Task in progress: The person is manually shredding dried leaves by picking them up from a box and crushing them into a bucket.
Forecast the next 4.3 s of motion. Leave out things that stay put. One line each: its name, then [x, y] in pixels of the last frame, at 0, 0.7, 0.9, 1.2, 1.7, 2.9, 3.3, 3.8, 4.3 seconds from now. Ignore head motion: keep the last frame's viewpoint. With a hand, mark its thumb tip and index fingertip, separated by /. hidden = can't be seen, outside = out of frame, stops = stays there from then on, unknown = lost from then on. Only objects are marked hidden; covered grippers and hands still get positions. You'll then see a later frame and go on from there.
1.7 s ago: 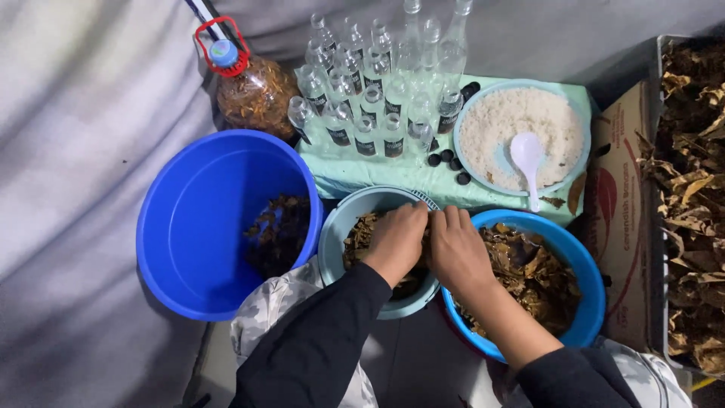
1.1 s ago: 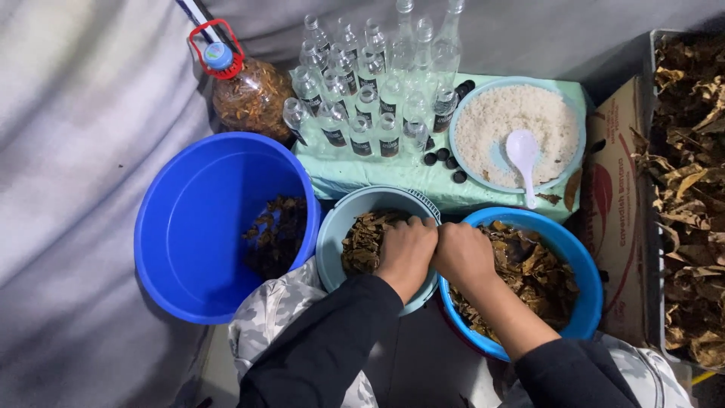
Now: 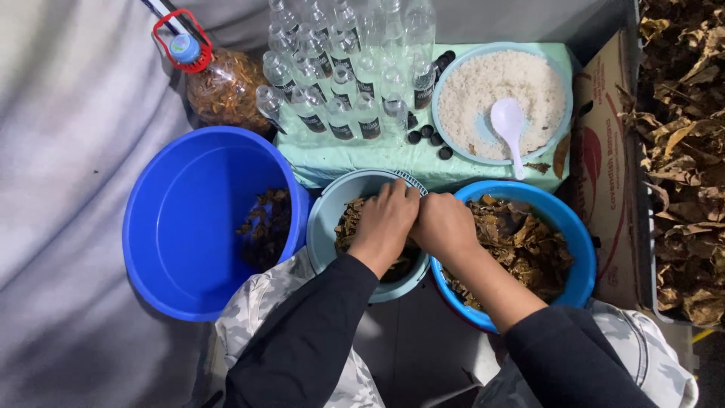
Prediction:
handful of dried brown leaves: [412, 235] [398, 227] [394, 230] [394, 223] [363, 222] hidden hidden hidden hidden
left hand: [399, 208]/[405, 199] [382, 203]/[378, 220] [382, 206]/[377, 229] [377, 211]/[378, 222] [347, 192]/[347, 209] [514, 206]/[511, 209] outside outside outside
right hand: [412, 213]/[429, 229] [397, 214]/[410, 223] [396, 213]/[414, 232] [396, 220]/[407, 232] [368, 199]/[374, 202] [533, 217]/[537, 197] outside outside outside

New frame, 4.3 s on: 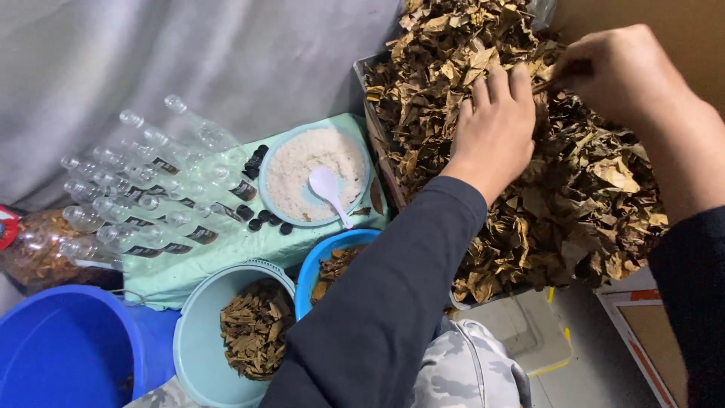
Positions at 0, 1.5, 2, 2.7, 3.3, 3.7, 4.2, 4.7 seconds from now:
bunch of dried brown leaves: [563, 77] [496, 97] [387, 194] [280, 317] [284, 311] [288, 308] [289, 318] [295, 321]
left hand: [521, 134]/[513, 66] [467, 116]/[461, 100] [368, 220]/[366, 193] [263, 316]/[264, 291] [273, 317]/[279, 298] [279, 325]/[273, 275] [274, 317]/[278, 317] [276, 317]/[278, 315]
right hand: [575, 79]/[560, 67] [506, 109]/[493, 91] [395, 206]/[378, 197] [280, 320]/[279, 309] [279, 316]/[264, 278] [283, 325]/[262, 318] [292, 318]/[278, 301] [297, 306]/[304, 311]

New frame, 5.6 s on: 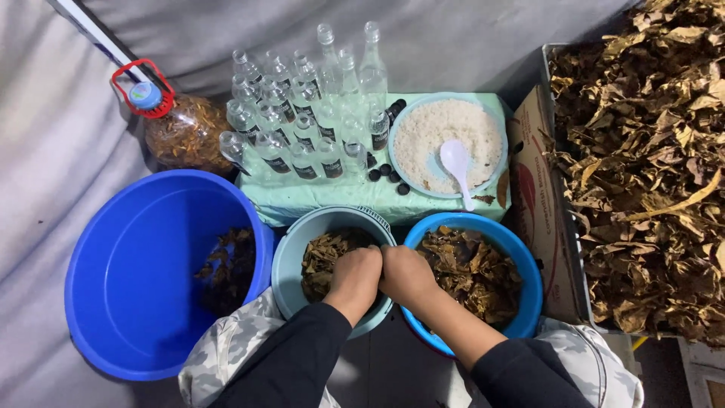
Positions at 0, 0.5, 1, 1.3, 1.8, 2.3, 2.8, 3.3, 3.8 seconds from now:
left hand: [368, 264]/[368, 254] [367, 265]/[377, 241] [358, 256]/[358, 256] [362, 260]/[360, 269] [357, 265]/[373, 216] [361, 266]/[362, 266] [367, 257]/[370, 254] [365, 267]/[363, 269] [370, 257]/[372, 250]
right hand: [388, 271]/[388, 267] [383, 266]/[382, 250] [377, 264]/[376, 252] [373, 264]/[384, 267] [376, 279]/[370, 231] [381, 268]/[385, 265] [377, 263]/[382, 253] [384, 252]/[385, 253] [386, 261]/[386, 262]

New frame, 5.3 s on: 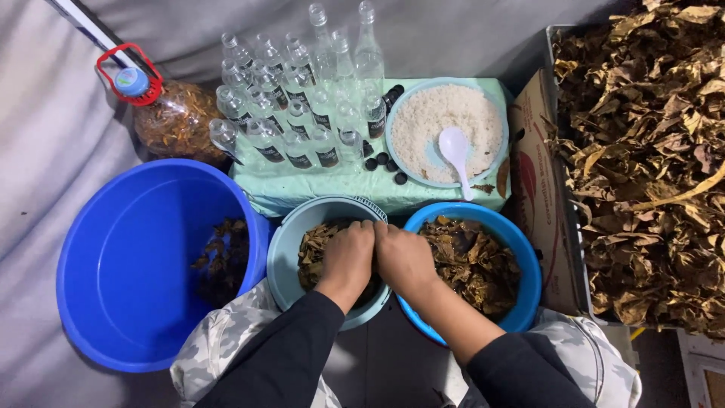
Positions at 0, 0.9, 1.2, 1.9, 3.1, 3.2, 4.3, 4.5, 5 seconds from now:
left hand: [360, 241]/[364, 240] [361, 249]/[363, 245] [361, 244]/[363, 240] [364, 250]/[366, 255] [359, 244]/[360, 241] [353, 239]/[357, 218] [352, 243]/[356, 235] [354, 232]/[360, 209] [373, 239]/[376, 241]
right hand: [386, 243]/[383, 237] [389, 237]/[387, 228] [386, 240]/[387, 240] [392, 244]/[390, 230] [377, 245]/[377, 228] [373, 248]/[369, 220] [373, 242]/[372, 227] [364, 233]/[364, 215] [382, 242]/[390, 247]

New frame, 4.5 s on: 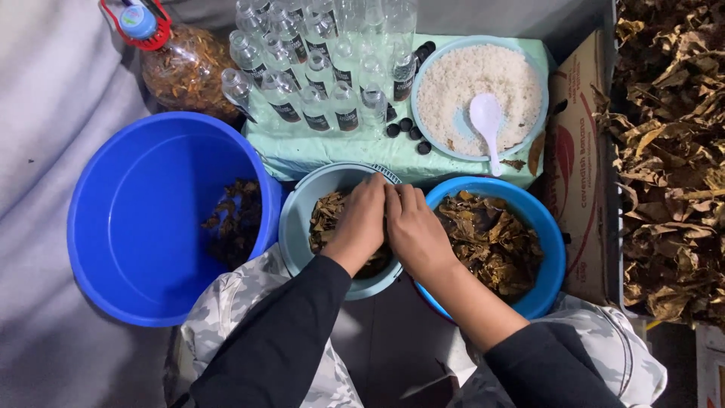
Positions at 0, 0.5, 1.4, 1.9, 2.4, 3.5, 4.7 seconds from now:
bunch of dried brown leaves: [385, 224] hidden hidden [396, 220] [401, 232] [402, 235] [393, 231]
left hand: [377, 203]/[384, 178] [396, 212]/[398, 214] [396, 209]/[398, 189] [384, 217]/[381, 214] [393, 227]/[396, 217] [386, 217]/[392, 218] [382, 216]/[383, 218]
right hand: [388, 205]/[389, 185] [404, 216]/[411, 220] [401, 224]/[399, 196] [398, 220]/[401, 189] [400, 228]/[412, 217] [406, 229]/[410, 231] [399, 229]/[406, 226]

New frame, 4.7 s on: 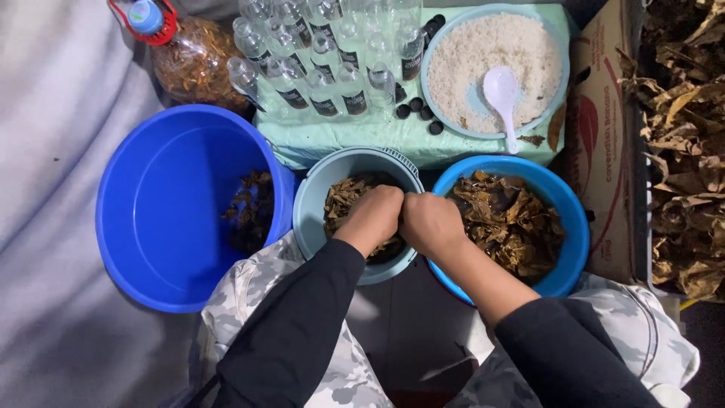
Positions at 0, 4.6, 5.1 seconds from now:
left hand: [390, 204]/[391, 206] outside outside

